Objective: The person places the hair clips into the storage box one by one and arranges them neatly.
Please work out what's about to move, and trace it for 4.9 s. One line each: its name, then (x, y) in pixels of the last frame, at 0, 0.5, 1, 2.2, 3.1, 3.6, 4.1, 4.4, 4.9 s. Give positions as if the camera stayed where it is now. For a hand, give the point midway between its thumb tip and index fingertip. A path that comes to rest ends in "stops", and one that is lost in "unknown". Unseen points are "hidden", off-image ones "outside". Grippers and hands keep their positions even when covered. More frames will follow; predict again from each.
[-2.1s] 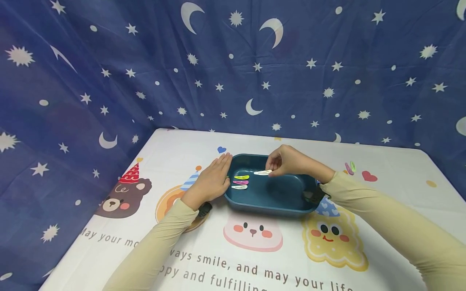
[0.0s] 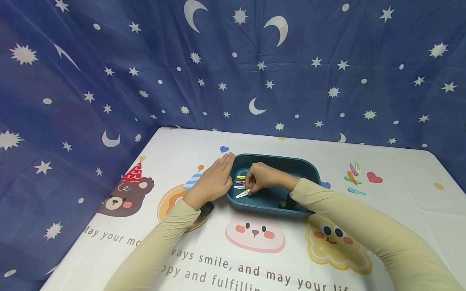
right hand: (248, 192) (247, 193) (246, 192) (252, 187) (267, 173) (282, 169) (300, 166) (312, 165) (331, 163)

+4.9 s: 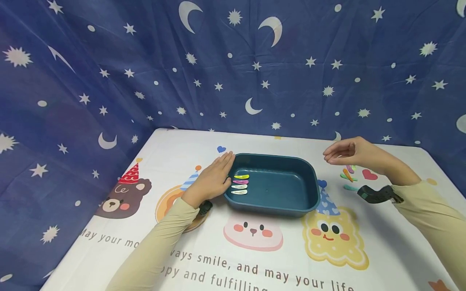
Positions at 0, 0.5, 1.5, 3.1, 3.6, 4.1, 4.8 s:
right hand: (327, 161) (342, 165) (357, 182) (354, 184) (347, 179) stops

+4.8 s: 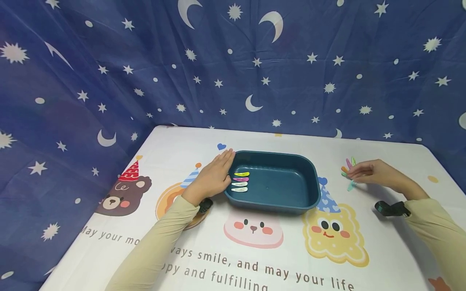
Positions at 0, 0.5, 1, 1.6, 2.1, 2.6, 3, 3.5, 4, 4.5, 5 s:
light blue hair clip: (351, 185) (351, 185) (352, 185) (352, 185) (352, 185) (353, 184) (354, 177) (355, 170) (346, 162) (325, 156) (304, 157)
right hand: (349, 179) (354, 182) (356, 186) (356, 187) (358, 188) (359, 186) (362, 181) (361, 172) (352, 166) (330, 160) (311, 160)

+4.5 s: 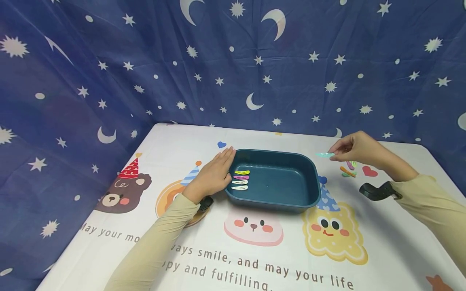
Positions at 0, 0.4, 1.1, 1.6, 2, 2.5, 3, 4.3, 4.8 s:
light blue hair clip: (325, 154) (305, 156) (280, 159) (268, 161) (262, 162) (260, 165) (260, 168) (260, 171) (260, 172)
right hand: (331, 159) (311, 158) (286, 161) (275, 162) (268, 163) (265, 166) (265, 169) (264, 174) (265, 174)

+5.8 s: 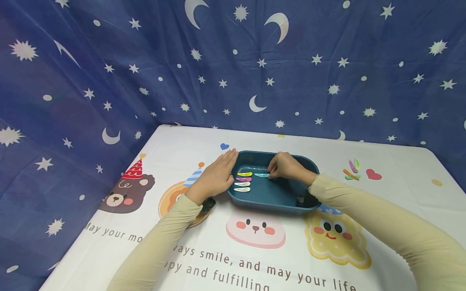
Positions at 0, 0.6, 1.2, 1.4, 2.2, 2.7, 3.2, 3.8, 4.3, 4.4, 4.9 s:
right hand: (268, 175) (271, 173) (272, 164) (275, 160) (304, 152) (317, 152) (330, 154) (349, 158) (354, 159) (355, 159) (359, 166)

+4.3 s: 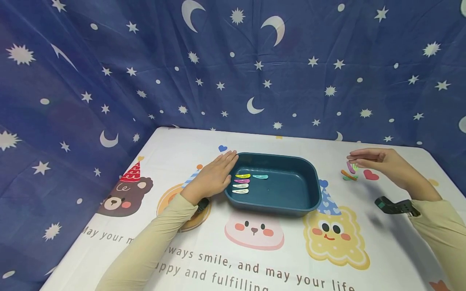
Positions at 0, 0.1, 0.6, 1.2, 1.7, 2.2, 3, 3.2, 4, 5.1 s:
right hand: (352, 160) (353, 160) (357, 167) (357, 172) (353, 174) (351, 177) (346, 169) (344, 166) (346, 170) (351, 175)

